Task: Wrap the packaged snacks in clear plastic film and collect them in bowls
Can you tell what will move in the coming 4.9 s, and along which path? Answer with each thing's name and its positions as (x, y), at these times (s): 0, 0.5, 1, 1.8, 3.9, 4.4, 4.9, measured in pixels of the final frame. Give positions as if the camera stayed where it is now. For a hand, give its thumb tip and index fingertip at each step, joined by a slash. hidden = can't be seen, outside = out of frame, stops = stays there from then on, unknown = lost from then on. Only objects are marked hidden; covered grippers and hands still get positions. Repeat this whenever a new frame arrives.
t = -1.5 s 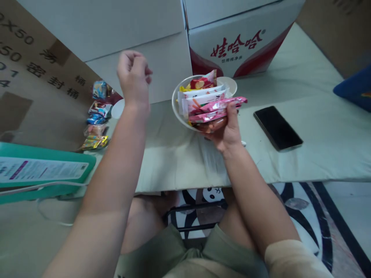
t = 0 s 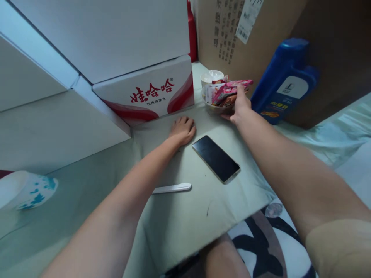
paper bowl full of snack packets: (223, 97) (219, 84) hidden hidden hidden hidden (89, 108)
white paper bowl with teal leaf print: (26, 192) (26, 192) (26, 192) (26, 192) hidden outside hidden
pink translucent plastic bowl: (0, 178) (0, 178) (0, 178) (0, 178) hidden outside hidden
left hand: (195, 127)/(194, 126) (195, 127)/(194, 125) (195, 127)/(193, 126) outside outside outside/(1, 242) (60, 244)/(62, 231)
right hand: (242, 81)/(233, 90) (233, 83)/(219, 93) unknown

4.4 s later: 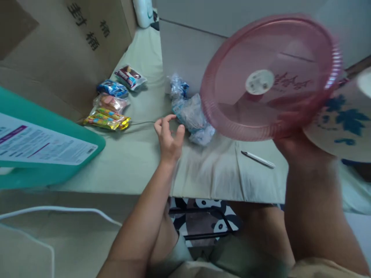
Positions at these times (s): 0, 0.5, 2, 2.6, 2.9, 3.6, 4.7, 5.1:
white paper bowl with teal leaf print: (345, 116) hidden (237, 137) stops
pink translucent plastic bowl: (270, 79) hidden (286, 139) stops
white utility knife: (258, 159) (258, 159) (258, 159) (258, 159) (258, 159) (251, 163) (250, 169) (277, 169)
stack of blue snack packets: (194, 117) (194, 117) (194, 125) (195, 164) (221, 166) (219, 164) (209, 147) (217, 164)
clear plastic film sheet: (194, 117) (194, 117) (192, 124) (191, 162) (216, 165) (215, 163) (203, 144) (210, 161)
left hand: (182, 127)/(176, 118) (219, 142)/(219, 136) (202, 142)/(196, 123) (196, 166)/(187, 159) (227, 164)/(223, 165) (218, 169)/(220, 166) (210, 154)/(196, 144) (214, 165)/(208, 155)

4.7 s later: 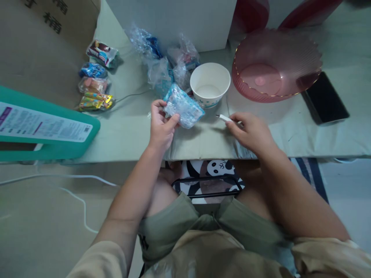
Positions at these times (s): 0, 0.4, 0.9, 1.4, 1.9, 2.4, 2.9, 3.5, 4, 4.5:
white utility knife: (229, 120) (260, 112) stops
stack of blue snack packets: (183, 107) (196, 124) (203, 128) (202, 125) (201, 127) (199, 128) (193, 130) (213, 117) (239, 97) (268, 76)
clear plastic film sheet: (183, 107) (194, 124) (191, 126) (201, 123) (197, 130) (190, 141) (186, 141) (182, 132) (199, 129) (185, 136)
left hand: (180, 112)/(166, 106) (192, 126)/(183, 115) (173, 120)/(169, 116) (182, 124)/(180, 115) (181, 141)/(183, 145) (175, 136)/(160, 147) (178, 129)/(172, 134) (169, 111)/(172, 120) (172, 111)/(164, 123) (160, 120)/(156, 128)
right hand: (223, 124)/(226, 127) (230, 120)/(227, 110) (222, 127)/(212, 127) (225, 125)/(221, 106) (212, 153)/(213, 154) (211, 139)/(209, 137) (197, 142)/(185, 123) (212, 125)/(205, 110) unknown

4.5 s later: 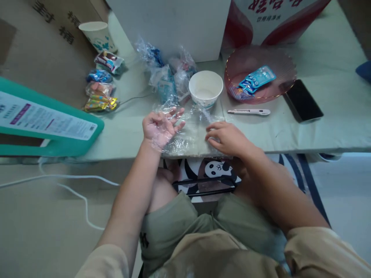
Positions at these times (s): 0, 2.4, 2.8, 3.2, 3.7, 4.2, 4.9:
clear plastic film sheet: (184, 131) (226, 151) (216, 148) (204, 144) (209, 117) (208, 132) (202, 133)
left hand: (163, 116)/(159, 124) (192, 130)/(190, 141) (194, 134)/(188, 124) (190, 129)/(186, 113) (197, 120)/(198, 117) (187, 124)/(192, 121) (193, 125)/(186, 116)
right hand: (210, 137)/(206, 139) (260, 166)/(264, 180) (252, 154)/(257, 139) (206, 145)/(207, 138) (210, 128)/(210, 124) (218, 125)/(218, 133) (212, 131)/(221, 110)

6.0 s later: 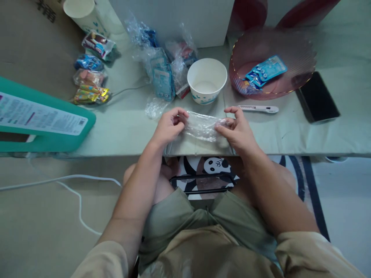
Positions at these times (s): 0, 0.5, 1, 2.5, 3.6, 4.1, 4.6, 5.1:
white utility knife: (257, 109) (257, 109) (257, 109) (257, 109) (257, 109) (257, 109) (240, 114) (203, 117)
clear plastic film sheet: (203, 126) (208, 129) (181, 100) (207, 84) stops
stack of blue snack packets: (163, 80) (163, 80) (163, 80) hidden (201, 122) (197, 122) (192, 120) (194, 116)
clear plastic film sheet: (162, 77) (162, 77) (162, 77) hidden (202, 121) (196, 122) (192, 120) (194, 116)
left hand: (184, 126)/(187, 118) (212, 131)/(207, 121) (186, 101)/(176, 107) unknown
right hand: (215, 126)/(222, 115) (211, 132)/(218, 132) (227, 112)/(223, 116) (209, 113)/(207, 117) (200, 129)/(205, 129) (227, 119)/(226, 107) (238, 117)/(236, 112) (204, 125)/(198, 127)

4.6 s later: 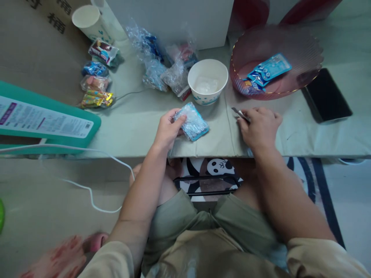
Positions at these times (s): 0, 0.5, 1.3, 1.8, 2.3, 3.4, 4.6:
white utility knife: (242, 115) (202, 118) (231, 118) (244, 120) stops
stack of blue snack packets: (192, 122) (193, 118) (170, 116) (171, 121) (190, 128) (185, 133) (188, 146)
clear plastic film sheet: (192, 122) (193, 118) (170, 115) (182, 125) (207, 127) (190, 121) (182, 125)
left hand: (189, 115)/(185, 114) (194, 114)/(190, 117) (166, 114)/(156, 103) (198, 139)/(199, 135) (177, 131)/(178, 123) (167, 104)/(169, 114) (158, 94)/(161, 105)
right hand: (239, 118)/(238, 113) (204, 127)/(199, 129) (232, 123)/(231, 117) (202, 139)/(196, 134) (243, 122)/(237, 119) (197, 138)/(183, 126) (202, 155)/(194, 141)

